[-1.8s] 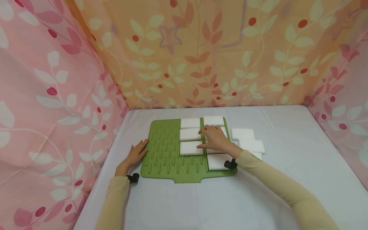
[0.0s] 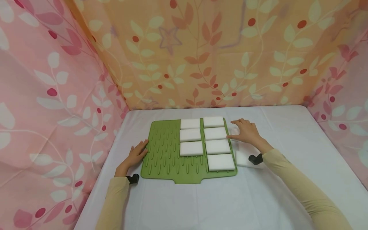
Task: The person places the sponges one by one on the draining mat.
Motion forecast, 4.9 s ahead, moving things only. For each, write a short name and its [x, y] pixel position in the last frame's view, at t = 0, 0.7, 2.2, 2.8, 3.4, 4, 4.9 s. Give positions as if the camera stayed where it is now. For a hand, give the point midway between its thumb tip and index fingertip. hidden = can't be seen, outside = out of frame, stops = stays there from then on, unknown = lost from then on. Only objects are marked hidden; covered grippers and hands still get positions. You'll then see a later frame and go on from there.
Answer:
white rectangular sponge: [239, 134] [241, 134] [234, 126] [223, 130] [214, 136] [213, 137] [200, 146]
right hand: [230, 130] [235, 133] [230, 127] [218, 131] [210, 137] [210, 138] [196, 149]

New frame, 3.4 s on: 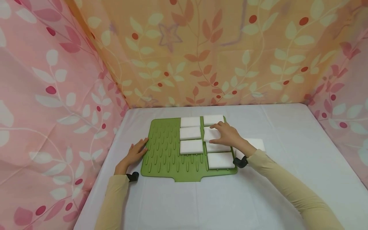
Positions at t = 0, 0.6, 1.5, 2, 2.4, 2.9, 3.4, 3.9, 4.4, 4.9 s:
white rectangular sponge: [214, 135] [213, 136] [200, 145] [194, 155] [192, 160] stops
right hand: [210, 135] [210, 137] [196, 147] [190, 156] [188, 161] [188, 167] [188, 165] [200, 153] [216, 146] [232, 143]

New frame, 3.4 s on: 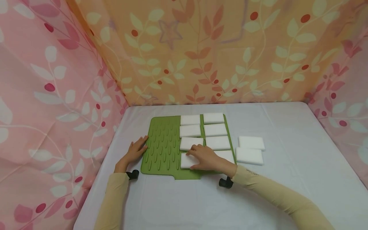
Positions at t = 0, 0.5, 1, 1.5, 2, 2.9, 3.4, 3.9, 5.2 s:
white rectangular sponge: [251, 142] [251, 142] [251, 142] [251, 142] [251, 142] [252, 143] [251, 138] [242, 132] [202, 131]
right hand: [188, 163] [200, 151] [216, 144] [232, 141] [244, 141] [259, 145] [258, 141] [249, 133] [208, 133]

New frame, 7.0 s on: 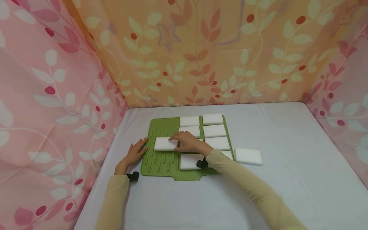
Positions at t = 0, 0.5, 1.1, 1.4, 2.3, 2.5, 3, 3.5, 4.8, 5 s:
right hand: [170, 146] [170, 149] [175, 144] [180, 141] [193, 138] [196, 138] [205, 138] [216, 140] [244, 156] [246, 156]

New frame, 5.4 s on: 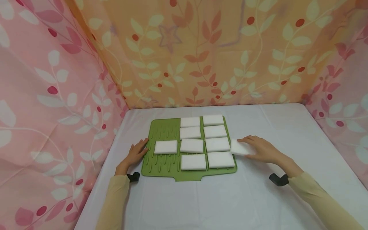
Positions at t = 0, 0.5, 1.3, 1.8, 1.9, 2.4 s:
white rectangular sponge: [243, 148] [227, 144] [201, 146] [185, 152] [182, 153] hidden
right hand: [242, 150] [225, 146] [197, 149] [181, 155] [178, 156] unknown

